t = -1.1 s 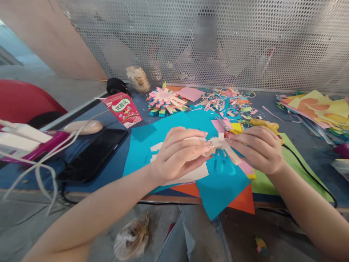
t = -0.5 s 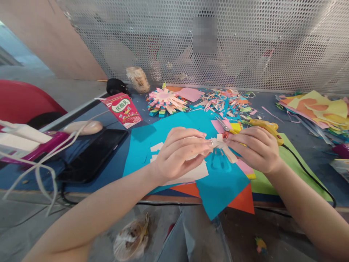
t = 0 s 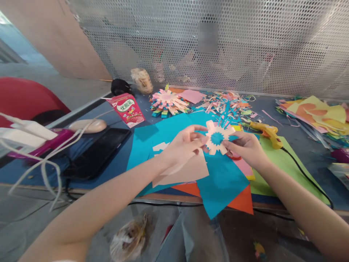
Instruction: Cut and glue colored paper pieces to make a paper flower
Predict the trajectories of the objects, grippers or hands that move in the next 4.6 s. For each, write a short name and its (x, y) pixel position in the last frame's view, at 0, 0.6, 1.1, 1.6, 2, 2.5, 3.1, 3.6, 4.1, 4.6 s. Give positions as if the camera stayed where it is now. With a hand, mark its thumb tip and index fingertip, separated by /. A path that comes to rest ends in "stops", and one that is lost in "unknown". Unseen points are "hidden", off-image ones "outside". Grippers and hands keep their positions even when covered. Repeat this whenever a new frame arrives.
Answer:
pale pink and blue paper flower: (218, 138) (217, 142) (217, 141) (218, 142) (218, 143) (218, 142) (219, 143) (212, 138) (217, 139) (213, 145)
left hand: (209, 135)/(207, 133) (212, 143)/(209, 145) (213, 144)/(210, 148) (213, 145)/(210, 149) (214, 146)/(212, 151) (214, 145)/(211, 152) (213, 146)/(211, 153) (206, 137)/(204, 141) (206, 132)/(205, 131) (207, 131)/(204, 136)
right hand: (220, 142)/(223, 145) (235, 139)/(228, 131) (213, 148)/(228, 147) (213, 149)/(231, 149) (213, 148)/(217, 145) (215, 149)/(220, 141) (212, 153)/(220, 138) (227, 141)/(217, 132) (222, 139)/(224, 142) (215, 146)/(222, 150)

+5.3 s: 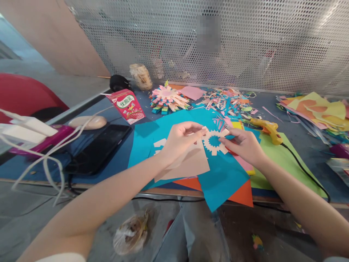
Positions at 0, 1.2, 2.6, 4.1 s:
pale pink and blue paper flower: (215, 140) (214, 138) (214, 137) (210, 146)
pale pink paper sheet: (187, 162) (187, 162) (187, 162) (165, 105)
left hand: (209, 130)/(206, 131) (214, 142)/(202, 148) (172, 96)/(173, 95) (142, 77)/(129, 74)
right hand: (218, 139)/(223, 144) (226, 145)/(214, 150) (220, 136)/(222, 134) (225, 135)/(221, 135)

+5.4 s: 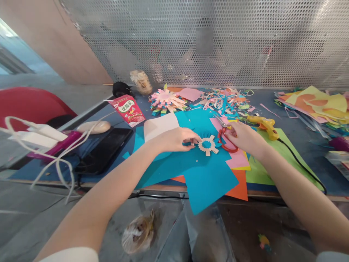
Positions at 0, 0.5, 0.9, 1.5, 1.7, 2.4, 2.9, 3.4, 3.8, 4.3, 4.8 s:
yellow hot glue gun: (264, 124) (259, 122) (266, 114) (238, 111) (238, 111) (225, 122) stops
small pale pink paper strip: hidden hidden hidden (187, 140) (187, 140) (194, 128) (191, 124) stops
left hand: (192, 147)/(201, 144) (185, 120)/(186, 112) (183, 124)/(188, 118) (188, 136)/(194, 127) (192, 135)/(198, 128) (189, 124)/(188, 120) (186, 120)/(184, 117) stops
right hand: (227, 132)/(227, 131) (254, 125)/(271, 124) (260, 118)/(273, 117) (236, 122)/(248, 114) (235, 123)/(249, 113) (225, 133)/(235, 120) (227, 132)/(235, 121) (226, 132)/(233, 122) (226, 132)/(231, 123) (225, 132)/(229, 122) (226, 132)/(233, 121)

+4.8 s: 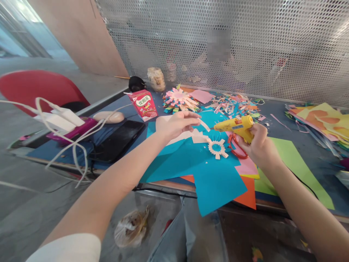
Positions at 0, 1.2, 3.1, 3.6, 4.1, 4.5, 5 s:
pale pink and blue paper flower: (216, 148) (216, 148) (220, 148) (226, 152) (224, 148) (225, 151) (224, 139)
yellow hot glue gun: (238, 127) (268, 129) (271, 132) stops
small pale pink paper strip: (204, 125) (204, 120) (212, 125) hidden hidden hidden hidden
left hand: (199, 121)/(199, 118) (197, 117)/(196, 112) (206, 127)/(200, 127) unknown
right hand: (238, 138)/(246, 129) (265, 128)/(274, 121) (236, 154)/(231, 150) (250, 160)/(233, 154) (250, 159)/(235, 149) (249, 159)/(233, 153) (230, 143)/(235, 137)

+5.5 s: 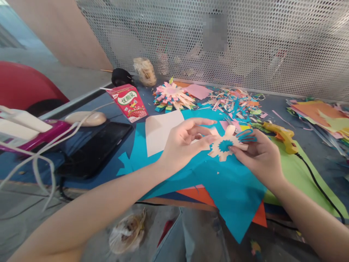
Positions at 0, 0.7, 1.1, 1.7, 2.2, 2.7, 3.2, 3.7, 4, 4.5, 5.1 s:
pale pink and blue paper flower: (226, 146) (225, 155) (223, 157) (226, 140) (221, 135) (219, 133) (210, 127) (208, 126) (207, 125) (206, 124) (209, 119)
yellow hot glue gun: (281, 135) (281, 135) (281, 135) (281, 135) (277, 131) (291, 112) (268, 114) (258, 117) (256, 117) (257, 116) (278, 117)
left hand: (216, 130)/(211, 123) (224, 160)/(224, 140) (224, 163)/(225, 142) (222, 148)/(218, 144) (211, 134)/(215, 132) (209, 133)/(213, 132) (202, 124)/(203, 129) (202, 125)/(202, 130) (202, 125)/(201, 130) (200, 123)/(199, 129) (205, 122)/(194, 122)
right hand: (230, 146)/(237, 141) (237, 175)/(231, 178) (237, 175)/(230, 174) (227, 145)/(236, 138) (268, 132)/(294, 133) (281, 123)/(298, 120) (261, 133)/(278, 122) (257, 135)/(262, 124) (259, 135)/(261, 125) (260, 132)/(262, 124) (268, 126)/(286, 119)

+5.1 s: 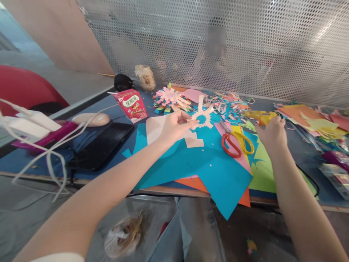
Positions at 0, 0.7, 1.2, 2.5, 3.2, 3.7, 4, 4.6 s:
pale pink and blue paper flower: (202, 119) (217, 135) (215, 142) (216, 143) (216, 142) (215, 142) (215, 142) (210, 142)
yellow hot glue gun: (262, 118) (249, 127) stops
left hand: (198, 121)/(189, 121) (213, 152)/(206, 137) (209, 148)/(206, 146) (217, 159)/(210, 147) (217, 163)/(214, 149) (215, 160)/(213, 156) (214, 158)/(212, 153) (206, 126)/(205, 131)
right hand: (254, 125)/(269, 119) (227, 136)/(225, 134) (228, 141)/(225, 141) (227, 143)/(223, 146) (227, 143)/(223, 146) (228, 144)/(224, 146) (228, 144)/(224, 146) (213, 147)/(217, 145)

